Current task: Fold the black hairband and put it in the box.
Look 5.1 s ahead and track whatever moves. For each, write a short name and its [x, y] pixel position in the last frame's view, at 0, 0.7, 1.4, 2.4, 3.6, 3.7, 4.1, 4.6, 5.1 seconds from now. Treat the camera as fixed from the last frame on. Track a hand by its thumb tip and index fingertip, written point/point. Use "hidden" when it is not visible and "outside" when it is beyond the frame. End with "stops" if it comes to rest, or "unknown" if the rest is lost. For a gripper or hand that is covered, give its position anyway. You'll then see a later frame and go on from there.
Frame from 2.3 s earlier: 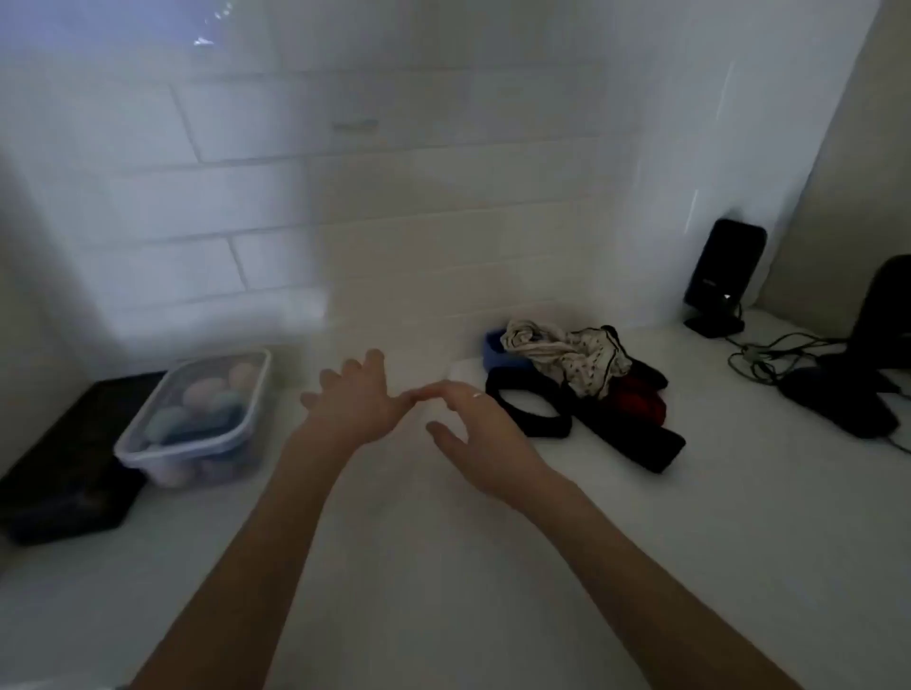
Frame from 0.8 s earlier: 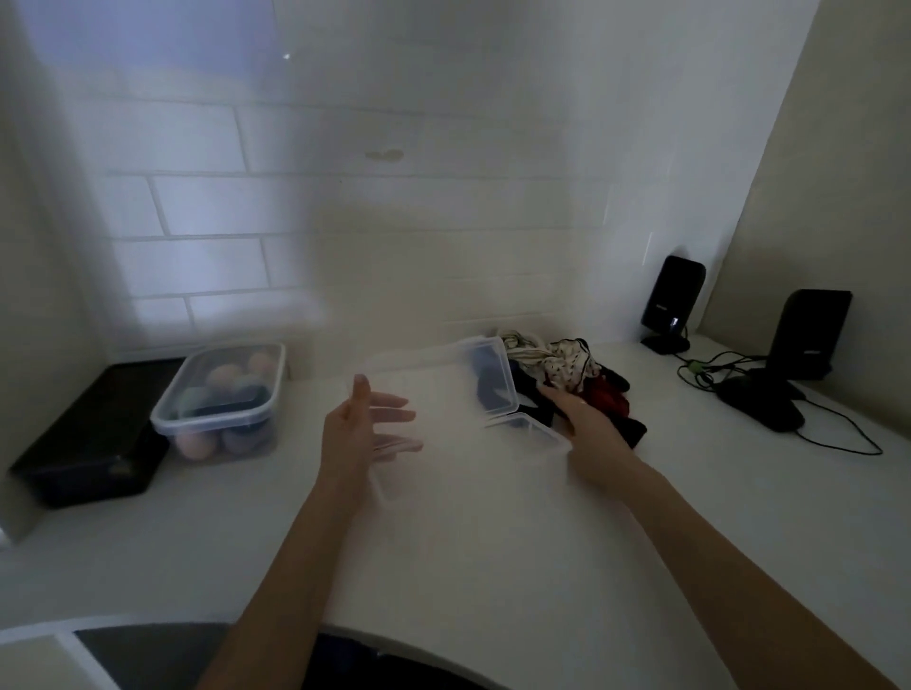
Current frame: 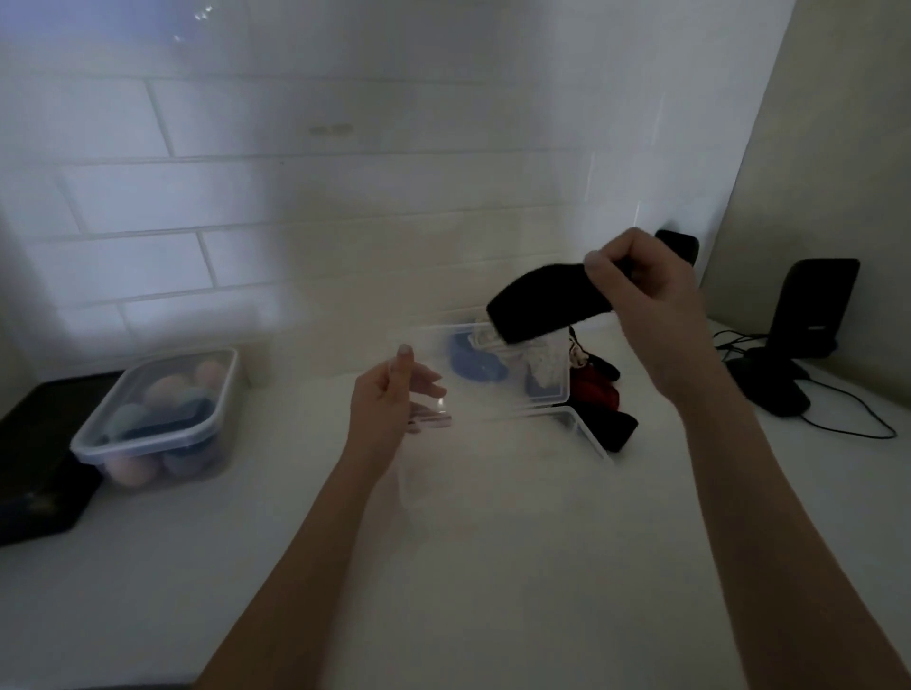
transparent plastic box with hinged lid: [491, 434] [490, 414] stops
black hairband: [552, 300] [480, 411] [467, 401] [458, 383] [428, 375] [435, 381] [441, 398] [470, 425] [440, 482]
left hand: [403, 343]/[435, 377] [489, 388]/[489, 337] [467, 361]/[492, 361] [463, 366]/[475, 395] [433, 380]/[454, 341] [430, 388]/[455, 346] [430, 408]/[452, 355] [430, 406]/[458, 355] [430, 408]/[453, 404]
right hand: [583, 256]/[595, 278] [476, 363]/[465, 312] [453, 363]/[440, 348] [452, 366]/[431, 317] [453, 418]/[423, 357] [437, 419]/[431, 375] [440, 393]/[452, 380] [454, 407]/[444, 410] [436, 463]/[450, 473]

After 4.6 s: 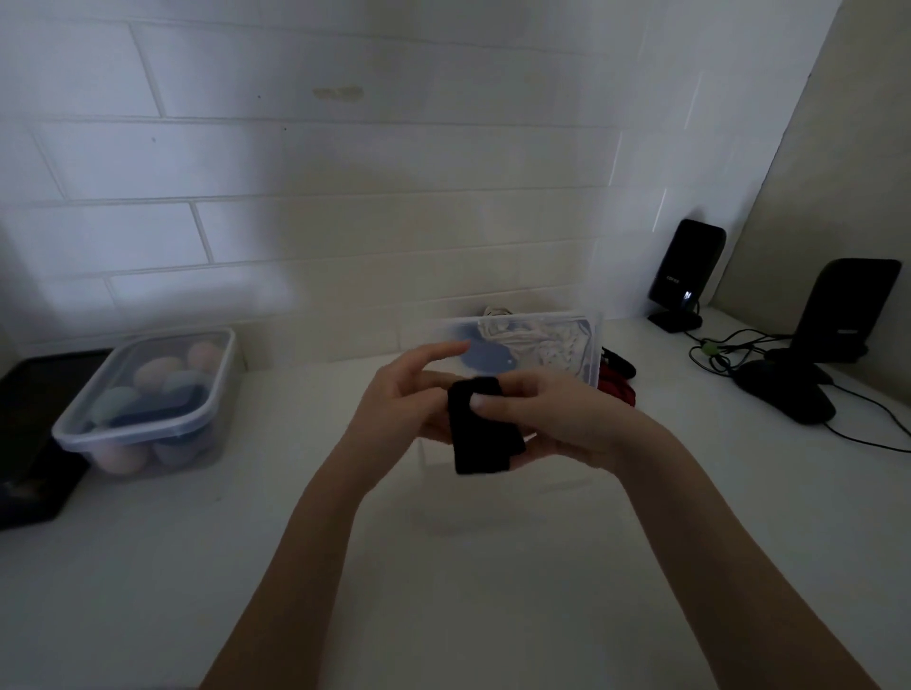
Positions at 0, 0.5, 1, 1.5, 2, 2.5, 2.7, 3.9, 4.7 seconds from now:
black hairband: [483, 425] [447, 482] [439, 487] [436, 488] [440, 487] [441, 486] [442, 488] [448, 438] [424, 480]
left hand: [440, 404]/[472, 350] [439, 405]/[464, 401] [445, 403]/[467, 409] [451, 406]/[471, 412] [448, 402]/[468, 408] [442, 397]/[459, 408] [443, 401]/[460, 410] [452, 452]/[437, 430] [409, 436]/[430, 428]
right hand: [467, 407]/[455, 408] [443, 463]/[457, 472] [442, 483]/[457, 476] [470, 491]/[452, 482] [450, 463]/[455, 457] [435, 490]/[432, 442] [431, 477]/[437, 442] [463, 403]/[456, 430] [435, 474]/[442, 466]

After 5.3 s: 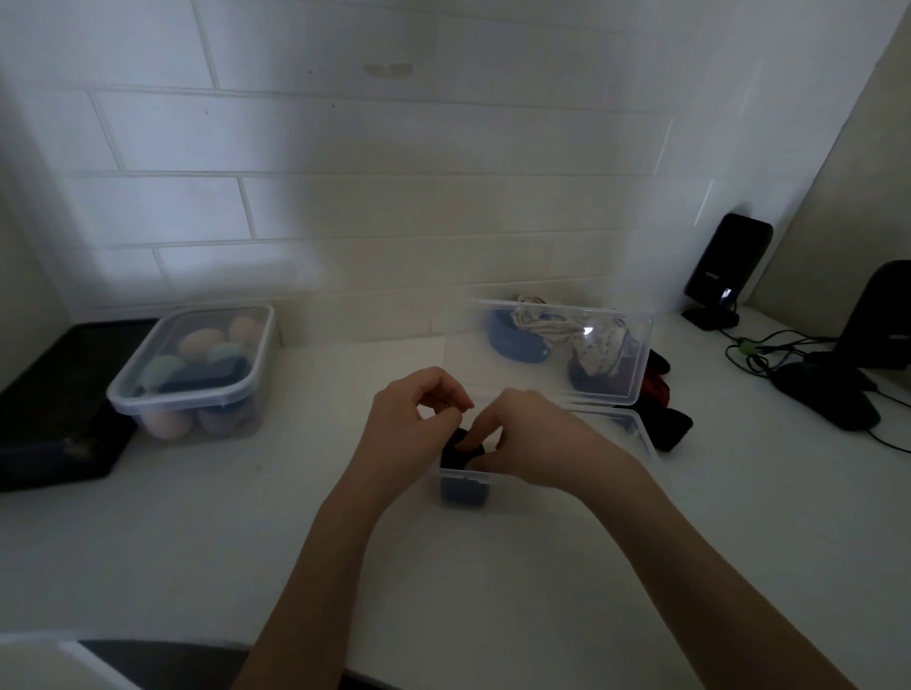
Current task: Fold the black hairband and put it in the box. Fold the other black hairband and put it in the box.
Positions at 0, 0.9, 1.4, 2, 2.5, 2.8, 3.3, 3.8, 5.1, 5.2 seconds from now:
black hairband: [463, 465] [469, 454] [466, 451] [465, 465] [468, 470] [501, 440] stops
black hairband: [665, 424] [665, 424] [665, 424] [665, 424] [665, 424] [665, 424] [651, 431] [683, 302] [617, 355] [609, 353]
left hand: [446, 413]/[469, 408] [448, 414]/[465, 408] [447, 412]/[466, 408] [447, 412]/[466, 410] [447, 414]/[463, 414] [424, 397]/[445, 396] [440, 400]/[462, 401] [599, 329]/[611, 298] [627, 349]/[642, 339] [612, 339]/[632, 328]
right hand: [462, 462]/[449, 447] [497, 433]/[491, 419] [501, 433]/[501, 433] [469, 462]/[447, 445] [476, 445]/[455, 436] [584, 347]/[568, 344] [621, 426]/[638, 412] [682, 268]/[700, 235] [612, 300]/[622, 238] [613, 288]/[644, 229]

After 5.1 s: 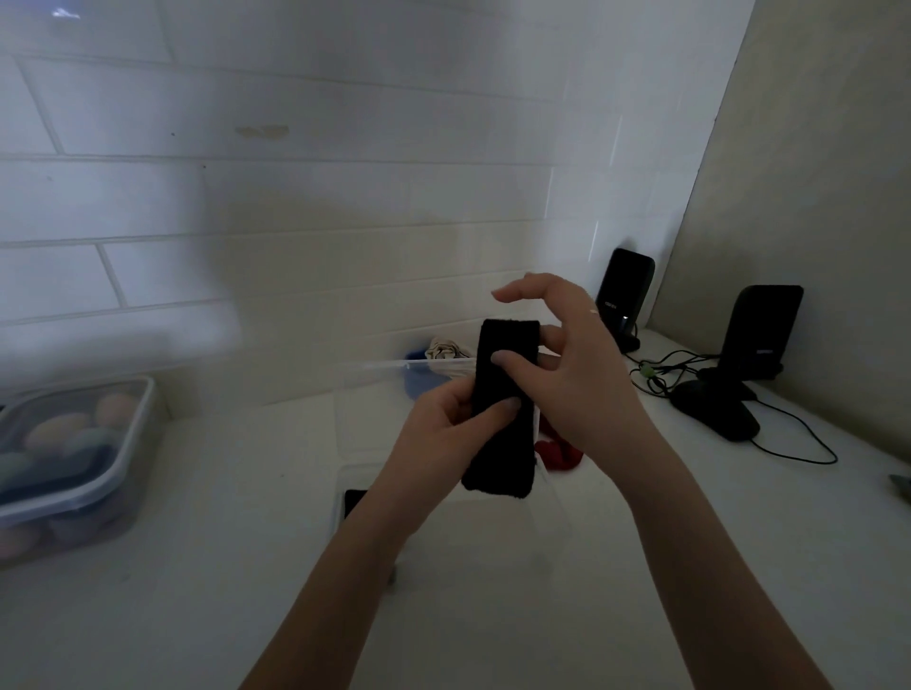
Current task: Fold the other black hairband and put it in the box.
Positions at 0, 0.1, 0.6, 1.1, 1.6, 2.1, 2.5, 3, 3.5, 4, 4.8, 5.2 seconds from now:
black hairband: [504, 408] [496, 407] [496, 397] [465, 407] [452, 403] [454, 405] [449, 395] [468, 382] [463, 426] [410, 530] stops
left hand: [515, 400]/[528, 389] [500, 391]/[517, 379] [504, 392]/[511, 363] [462, 381]/[489, 369] [453, 381]/[471, 362] [448, 383]/[469, 358] [407, 358]/[463, 340] [448, 345]/[472, 346] [440, 356]/[442, 413] [411, 414]/[398, 470] [411, 454]/[402, 491] [402, 451]/[406, 482]
right hand: [495, 354]/[493, 296] [494, 342]/[514, 285] [498, 353]/[496, 334] [474, 394]/[470, 370] [473, 408]/[446, 395] [482, 415]/[447, 402] [463, 432]/[440, 390] [474, 363]/[462, 357] [458, 387]/[450, 384] [407, 500]/[427, 480] [436, 507]/[420, 497] [433, 537]/[413, 500]

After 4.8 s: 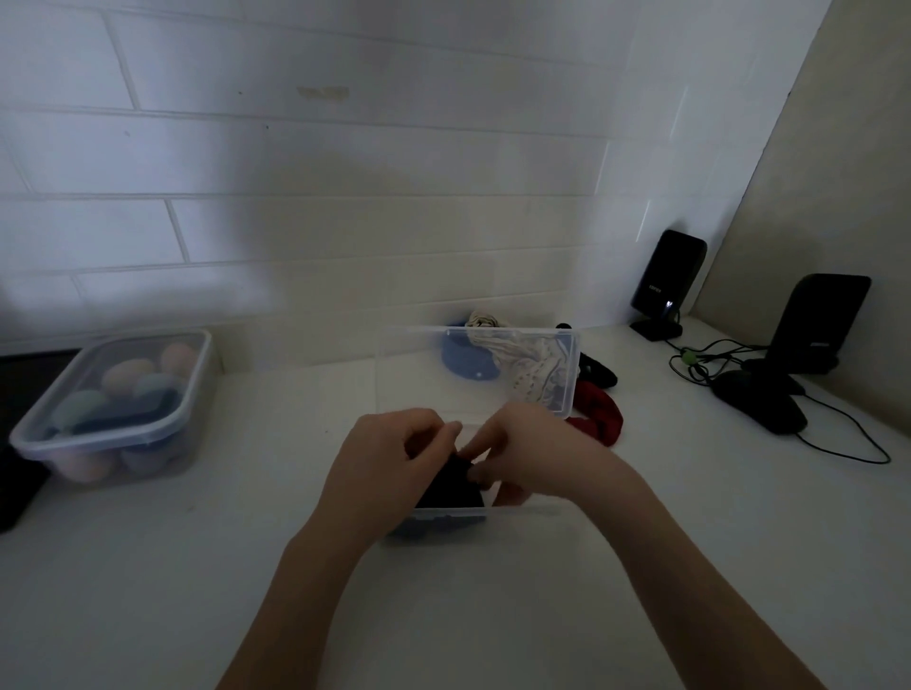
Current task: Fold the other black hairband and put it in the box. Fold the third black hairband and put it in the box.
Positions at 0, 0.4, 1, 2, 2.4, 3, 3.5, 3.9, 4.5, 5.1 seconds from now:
transparent plastic box with hinged lid: [478, 440] [478, 440] [478, 440] [478, 440] [478, 440] [496, 441] [499, 439] [506, 431] stops
black hairband: [451, 492] [451, 492] [450, 491] [452, 497] [475, 486] stops
black hairband: [594, 370] [594, 370] [594, 370] [594, 370] [594, 370] [576, 341] [587, 240] [496, 290] [503, 382] [528, 374]
left hand: [455, 417]/[444, 452] [446, 414]/[448, 444] [457, 419]/[445, 453] [474, 427]/[440, 463] [325, 348]/[360, 371] [389, 352]/[415, 373] [390, 332]/[415, 353] [523, 300]/[482, 205] [518, 351]/[540, 336] [528, 374]/[537, 381]
right hand: [474, 471]/[458, 460] [469, 499]/[451, 463] [471, 494]/[454, 455] [450, 491]/[443, 457] [567, 378]/[557, 389] [583, 369]/[584, 364] [601, 234]/[623, 183] [505, 281]/[541, 135] [537, 321]/[542, 275] [542, 324]/[547, 324]

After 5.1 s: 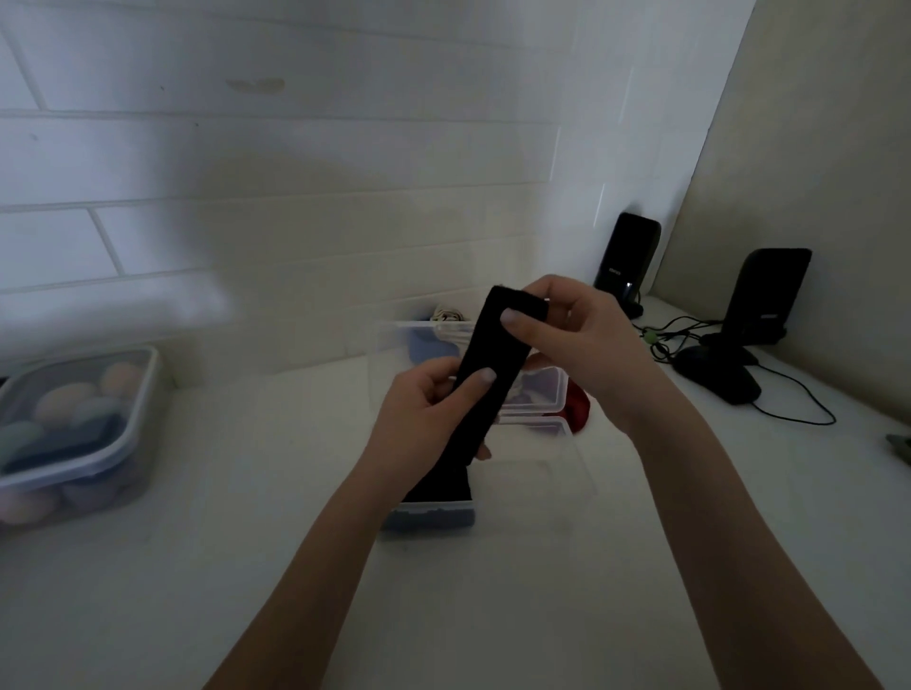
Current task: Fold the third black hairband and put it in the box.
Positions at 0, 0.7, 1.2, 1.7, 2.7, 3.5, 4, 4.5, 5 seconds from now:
black hairband: [490, 371] [452, 386] [452, 381] [475, 392] [489, 476] stops
left hand: [491, 370]/[500, 376] [438, 364]/[468, 353] [413, 332]/[455, 339] [461, 365]/[467, 347] [479, 424]/[461, 445] [478, 450]/[478, 440] [468, 462]/[481, 445] [498, 486]/[495, 451] [476, 480]/[488, 455]
right hand: [502, 319]/[507, 319] [453, 399]/[446, 374] [451, 414]/[445, 373] [478, 361]/[477, 355] [475, 456]/[506, 459] [506, 466]/[503, 469] [485, 464]/[480, 445] [487, 440]/[498, 430] [498, 484]/[484, 493]

